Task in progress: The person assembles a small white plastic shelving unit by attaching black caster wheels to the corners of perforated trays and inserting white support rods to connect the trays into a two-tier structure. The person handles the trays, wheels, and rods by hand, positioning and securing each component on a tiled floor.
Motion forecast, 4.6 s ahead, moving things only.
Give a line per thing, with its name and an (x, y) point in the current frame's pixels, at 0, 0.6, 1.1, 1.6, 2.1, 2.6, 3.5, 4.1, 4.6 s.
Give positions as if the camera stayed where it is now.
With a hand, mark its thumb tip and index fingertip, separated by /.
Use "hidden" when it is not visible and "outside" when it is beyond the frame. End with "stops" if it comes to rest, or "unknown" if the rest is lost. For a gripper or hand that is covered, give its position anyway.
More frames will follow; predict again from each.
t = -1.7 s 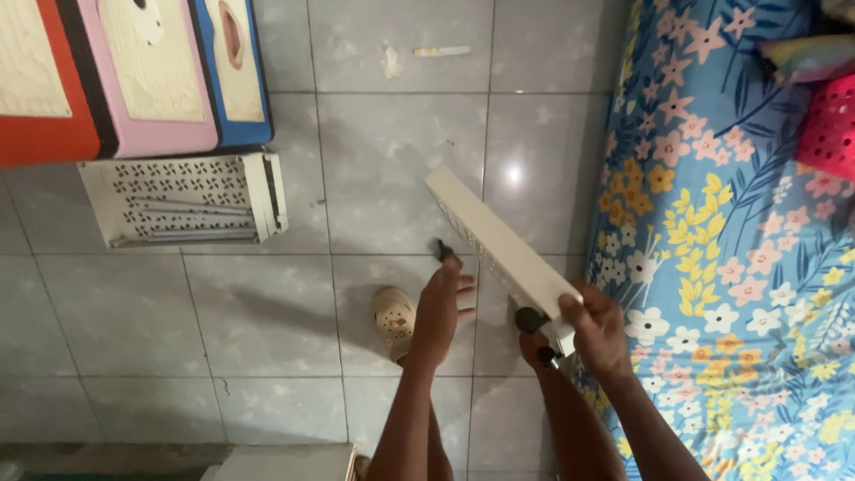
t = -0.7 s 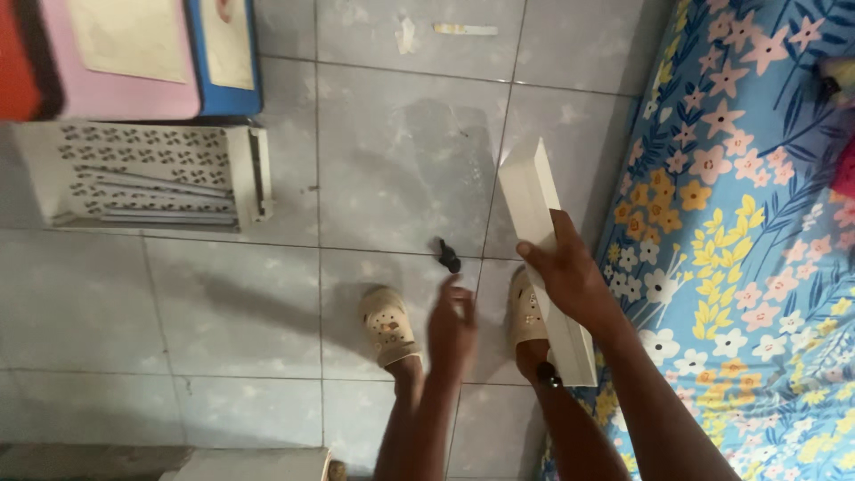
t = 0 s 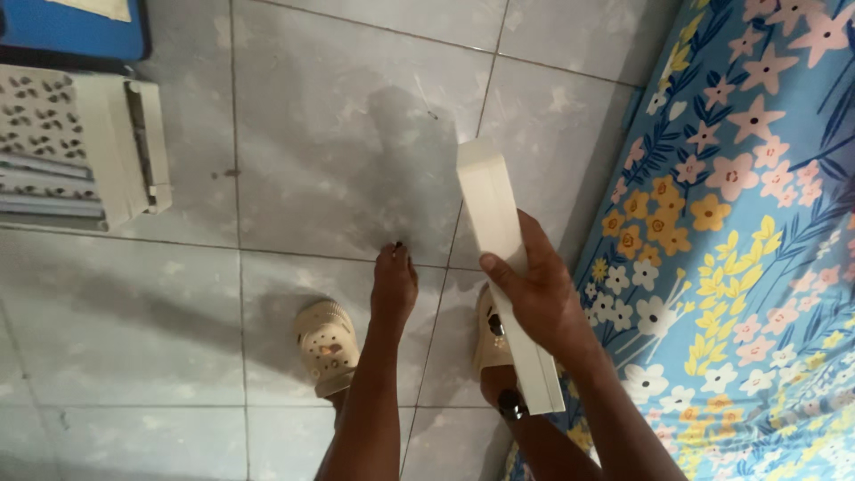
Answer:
white perforated tray with casters: (509, 274) (579, 307) (646, 374) (717, 466) (687, 471) (593, 344) (602, 299) (562, 287) (586, 308)
black caster wheel: (398, 249) (486, 331) (550, 380) (555, 372) (532, 362) (565, 311) (578, 420) (559, 414) (568, 427)
black caster wheel: (427, 269) (427, 269) (427, 269) (427, 269) (427, 269) (427, 269) (427, 269) (411, 253) (412, 252)
left hand: (409, 258)/(406, 244) (528, 331)/(495, 279) (602, 379)/(585, 332) (594, 391)/(552, 321) (592, 375)/(539, 320) (573, 383)/(494, 286) (538, 374)/(551, 326) (417, 271)/(421, 249) (419, 256)/(407, 230)
right hand: (484, 256)/(497, 213) (607, 291)/(577, 251) (621, 354)/(587, 291) (637, 382)/(620, 269) (611, 373)/(601, 281) (632, 320)/(600, 290) (644, 243)/(627, 213) (588, 285)/(582, 245) (601, 284)/(602, 241)

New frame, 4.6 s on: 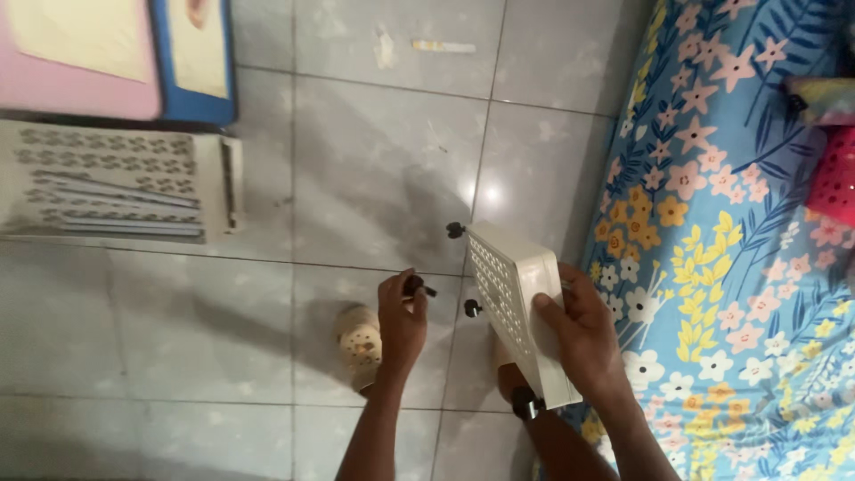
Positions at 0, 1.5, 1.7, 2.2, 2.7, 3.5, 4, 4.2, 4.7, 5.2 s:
white perforated tray with casters: (521, 307) (642, 354) (627, 315) (511, 262) (462, 217) (435, 190) stops
black caster wheel: (525, 402) (553, 465) hidden hidden hidden hidden hidden hidden hidden (357, 223)
black caster wheel: (415, 286) (532, 333) (520, 274) (399, 202) (387, 165) (365, 145) stops
white perforated tray: (107, 182) (107, 182) (107, 182) (107, 182) (107, 182) (107, 182) (107, 182) (107, 182) (107, 182) (163, 218)
left hand: (423, 291)/(413, 271) (534, 354)/(490, 296) (564, 444)/(503, 358) (414, 291)/(396, 250) (383, 222)/(378, 201) (384, 237)/(358, 210) (275, 275)/(251, 256) (217, 279)/(198, 265) (196, 248)/(165, 228) (240, 280)/(227, 266)
right hand: (540, 295)/(544, 267) (587, 385)/(619, 296) (552, 343)/(598, 272) (575, 296)/(618, 266) (528, 259)/(533, 242) (506, 273)/(530, 251) (295, 264)/(299, 244) (232, 256)/(241, 237) (244, 228)/(237, 206) (290, 272)/(270, 246)

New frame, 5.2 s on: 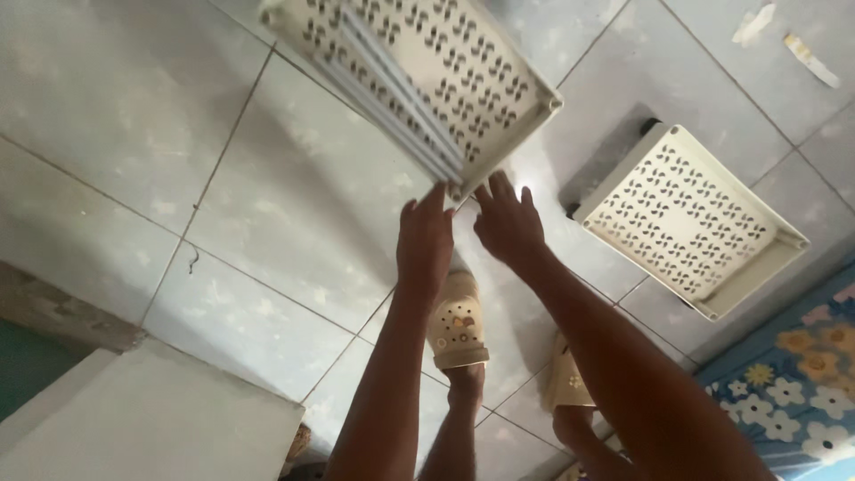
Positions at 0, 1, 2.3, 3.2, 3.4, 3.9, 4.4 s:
white perforated tray: (414, 80) (465, 167) stops
white support rod: hidden (432, 169) (574, 227) outside outside outside (804, 258)
white support rod: hidden (408, 181) (500, 211) (743, 382) (717, 351) (704, 266) (630, 225)
left hand: (450, 213)/(446, 186) (445, 251)/(435, 224) (496, 258)/(485, 231) (813, 377)/(784, 362) (771, 340)/(750, 336) (744, 284)/(713, 298) (676, 207)/(661, 216)
right hand: (483, 223)/(479, 181) (457, 230)/(472, 207) (519, 286)/(503, 282) (757, 426)/(723, 419) (777, 417)/(733, 413) (715, 329)/(669, 334) (701, 205)/(715, 182)

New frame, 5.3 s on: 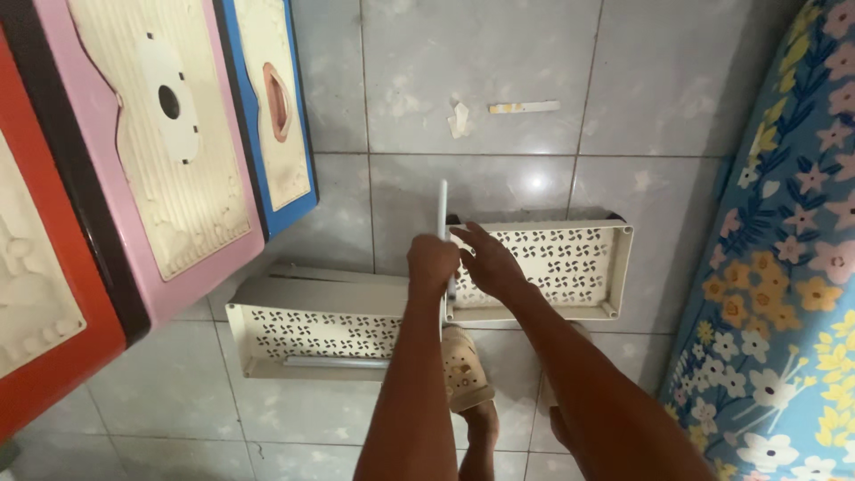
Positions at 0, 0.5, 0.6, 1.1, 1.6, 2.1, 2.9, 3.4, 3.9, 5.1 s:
white support rod: (452, 267) (454, 265) (449, 243) stops
white support rod: (442, 254) (429, 280) (423, 312) (455, 377) (453, 334) (449, 328) stops
white support rod: (338, 359) (338, 359) (338, 359) (338, 359) (338, 359) (338, 359) (338, 359) (338, 359) (320, 342) (606, 323)
white support rod: (337, 365) (337, 365) (337, 365) (337, 365) (337, 365) (337, 365) (337, 365) (337, 365) (318, 349) (633, 330)
left hand: (449, 251)/(448, 259) (447, 244)/(442, 269) (435, 268)/(433, 288) (462, 351)/(461, 348) (470, 341)/(467, 344) (462, 326)/(464, 332) (430, 345)/(432, 332) (357, 371)/(349, 359) (351, 376)/(345, 362) (598, 358)/(590, 351)
right hand: (458, 255)/(452, 231) (466, 256)/(463, 227) (477, 258)/(475, 230) (474, 314)/(466, 316) (470, 305)/(459, 309) (468, 308)/(461, 312) (466, 324)/(459, 330) (363, 348)/(362, 330) (365, 356)/(371, 343) (637, 332)/(622, 325)

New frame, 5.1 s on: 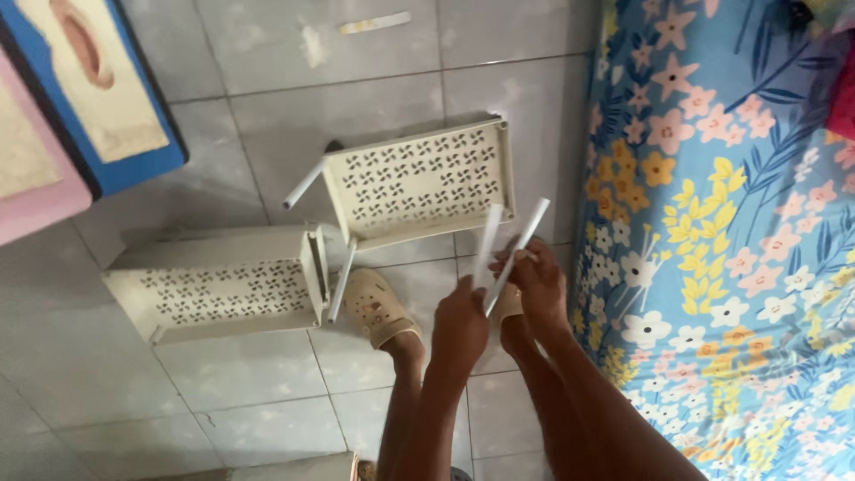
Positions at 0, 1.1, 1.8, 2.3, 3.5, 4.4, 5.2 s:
white support rod: (485, 254) (495, 165) (508, 164) (514, 153) stops
white support rod: (517, 257) (505, 187) (504, 200) (534, 267) (494, 265) (510, 244) (505, 284)
left hand: (481, 289)/(478, 283) (508, 188)/(497, 186) (518, 140)/(507, 152) (504, 232)/(497, 223) (493, 299)/(489, 288) (527, 261)/(507, 252) (507, 275)/(505, 282)
right hand: (523, 258)/(515, 254) (493, 193)/(494, 182) (489, 200)/(485, 199) (484, 263)/(482, 263) (492, 250)/(492, 237) (500, 243)/(490, 244) (486, 231)/(490, 233)

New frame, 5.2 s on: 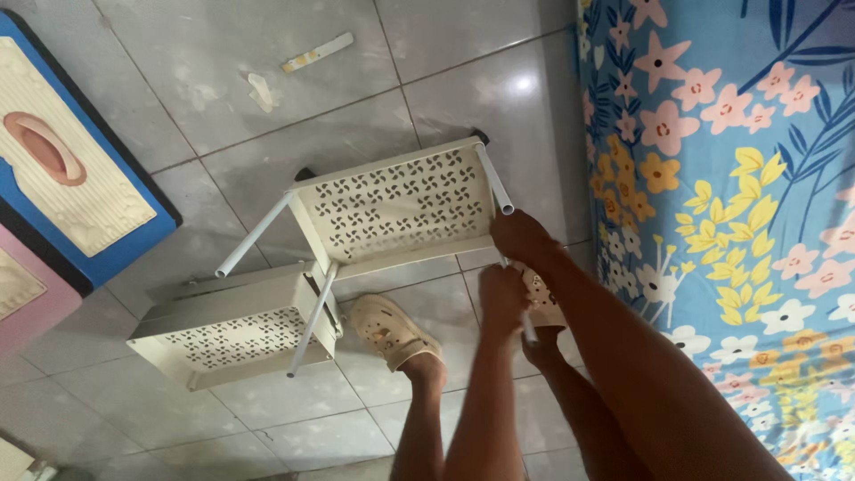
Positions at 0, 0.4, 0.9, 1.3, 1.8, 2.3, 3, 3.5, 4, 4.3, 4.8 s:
white perforated tray: (231, 334) (231, 334) (231, 334) (231, 334) (231, 334) (245, 322) (289, 447) (343, 443) (345, 366) (347, 339) (349, 330)
white support rod: (518, 297) (517, 292) (518, 289) (502, 280) (502, 280) (502, 280) (502, 280) hidden hidden hidden hidden
left hand: (525, 281)/(524, 288) (516, 269)/(524, 281) (514, 257)/(526, 258) (455, 303)/(457, 291) (338, 372)/(341, 358) (296, 379)/(293, 369) outside (242, 462)/(240, 438) (227, 386)/(228, 352) (233, 374)/(227, 343) (254, 354)/(244, 325)
right hand: (498, 232)/(505, 233) (502, 231)/(507, 233) (500, 232)/(507, 233) (528, 291)/(532, 277) (335, 364)/(347, 337) (331, 299)/(338, 289) (455, 414)/(458, 383) (520, 401)/(541, 355) (536, 329)/(563, 269) (496, 323)/(523, 250) (207, 296)/(207, 228)

